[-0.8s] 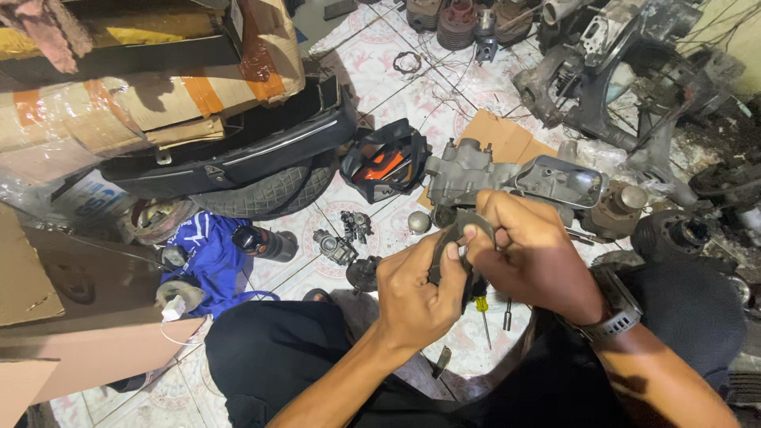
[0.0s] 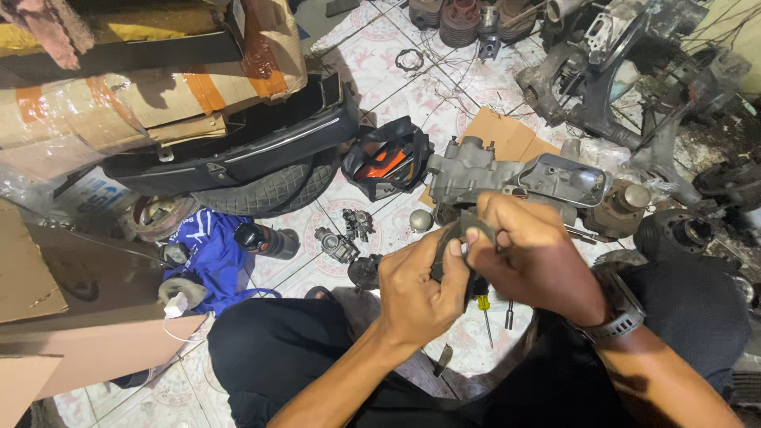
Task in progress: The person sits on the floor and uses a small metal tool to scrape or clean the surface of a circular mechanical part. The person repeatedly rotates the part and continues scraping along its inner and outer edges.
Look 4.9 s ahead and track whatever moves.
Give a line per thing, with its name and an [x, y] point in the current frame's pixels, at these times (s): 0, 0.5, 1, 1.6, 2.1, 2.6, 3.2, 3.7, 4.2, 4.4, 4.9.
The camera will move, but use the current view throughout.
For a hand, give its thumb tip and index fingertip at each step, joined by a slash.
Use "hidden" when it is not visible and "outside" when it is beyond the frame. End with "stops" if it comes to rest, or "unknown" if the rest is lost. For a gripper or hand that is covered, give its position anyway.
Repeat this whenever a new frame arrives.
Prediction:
dark ring-shaped clutch plate: [466, 257] [465, 258] [464, 258] [466, 257] [466, 256] [466, 254] [465, 255] [478, 256] [489, 270] [496, 273] [506, 264]
small dark gray abrasive piece: [477, 222] [476, 225] [475, 224] [478, 221] [478, 221] [477, 217] [475, 223] [547, 170] [512, 192] [523, 187] [536, 180]
left hand: [454, 250]/[465, 234] [454, 248]/[465, 237] [453, 248]/[463, 239] [454, 251]/[465, 232] [456, 251]/[466, 235] [454, 250]/[465, 234] [454, 249]/[461, 243] [463, 246]/[487, 239] [495, 255]/[491, 256] [449, 208]/[481, 238] [498, 241]/[502, 237]
right hand: [471, 233]/[510, 254] [469, 237]/[508, 253] [469, 237]/[508, 252] [472, 229]/[510, 249] [471, 231]/[507, 249] [471, 228]/[510, 248] [470, 235]/[506, 253] [536, 182]/[545, 194] [510, 213]/[528, 217] [518, 204]/[534, 214] [528, 196]/[544, 208]

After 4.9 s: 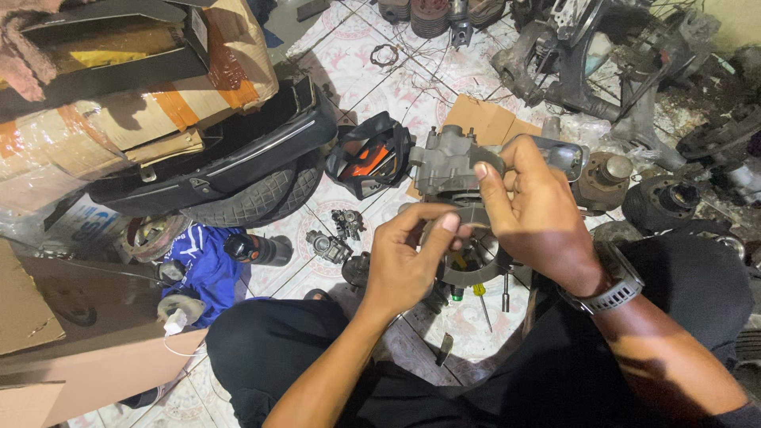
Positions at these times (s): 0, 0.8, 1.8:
dark ring-shaped clutch plate: [465, 246] [447, 244] [424, 239]
small dark gray abrasive piece: [486, 160] [480, 192] [451, 195]
left hand: [454, 225]/[460, 221] [414, 217]/[438, 241] [403, 229]/[424, 230]
right hand: [481, 177]/[498, 188] [485, 204]/[473, 181] [455, 216]/[456, 180]

